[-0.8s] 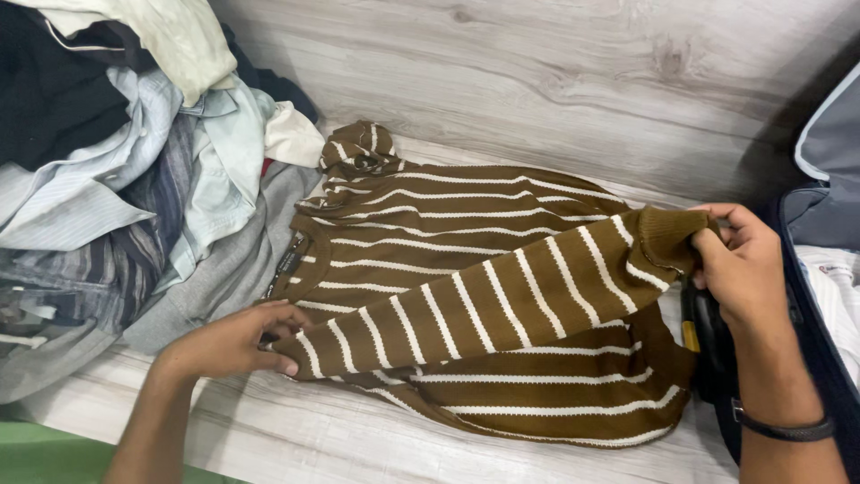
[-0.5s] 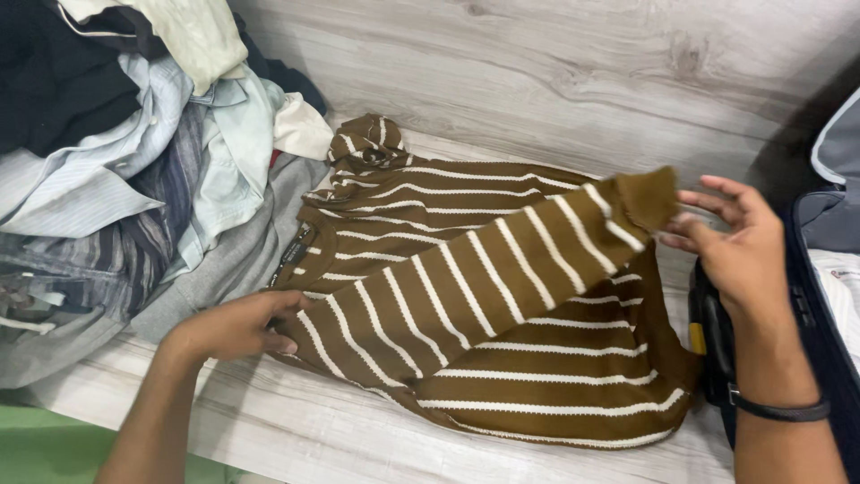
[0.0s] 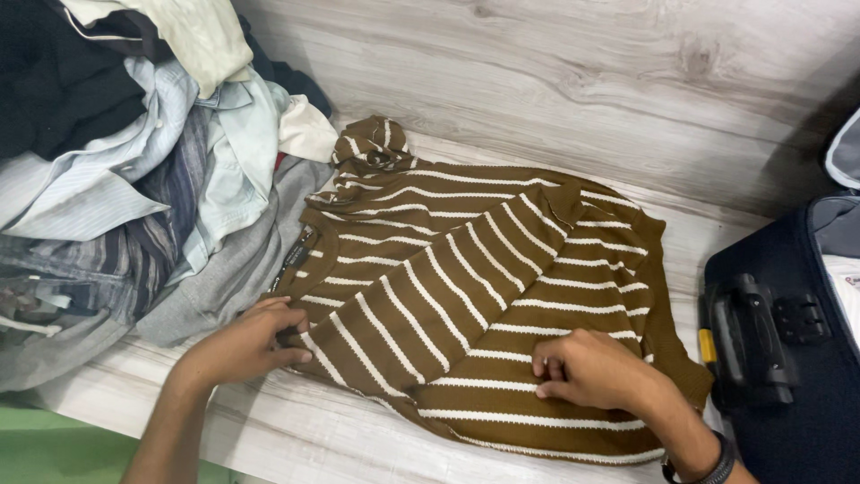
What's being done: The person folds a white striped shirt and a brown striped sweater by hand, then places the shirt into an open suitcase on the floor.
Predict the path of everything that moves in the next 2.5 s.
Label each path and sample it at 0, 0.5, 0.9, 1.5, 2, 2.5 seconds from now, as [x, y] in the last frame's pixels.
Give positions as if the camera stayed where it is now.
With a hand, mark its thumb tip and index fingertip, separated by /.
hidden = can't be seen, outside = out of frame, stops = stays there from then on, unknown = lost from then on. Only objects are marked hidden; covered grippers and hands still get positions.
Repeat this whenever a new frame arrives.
brown sweater with white stripes: [486, 298] [485, 304] [485, 323] [478, 314] [472, 296] [469, 287]
left hand: [312, 360]/[303, 336] [315, 378]/[283, 375] [333, 367]/[309, 382] [278, 388]/[265, 386] [411, 303]/[406, 263] [425, 283]/[407, 233]
right hand: [542, 393]/[537, 373] [540, 303]/[543, 272] [571, 278]/[574, 261] [553, 233]/[546, 204] [374, 164]/[385, 129] [368, 147]/[377, 127]

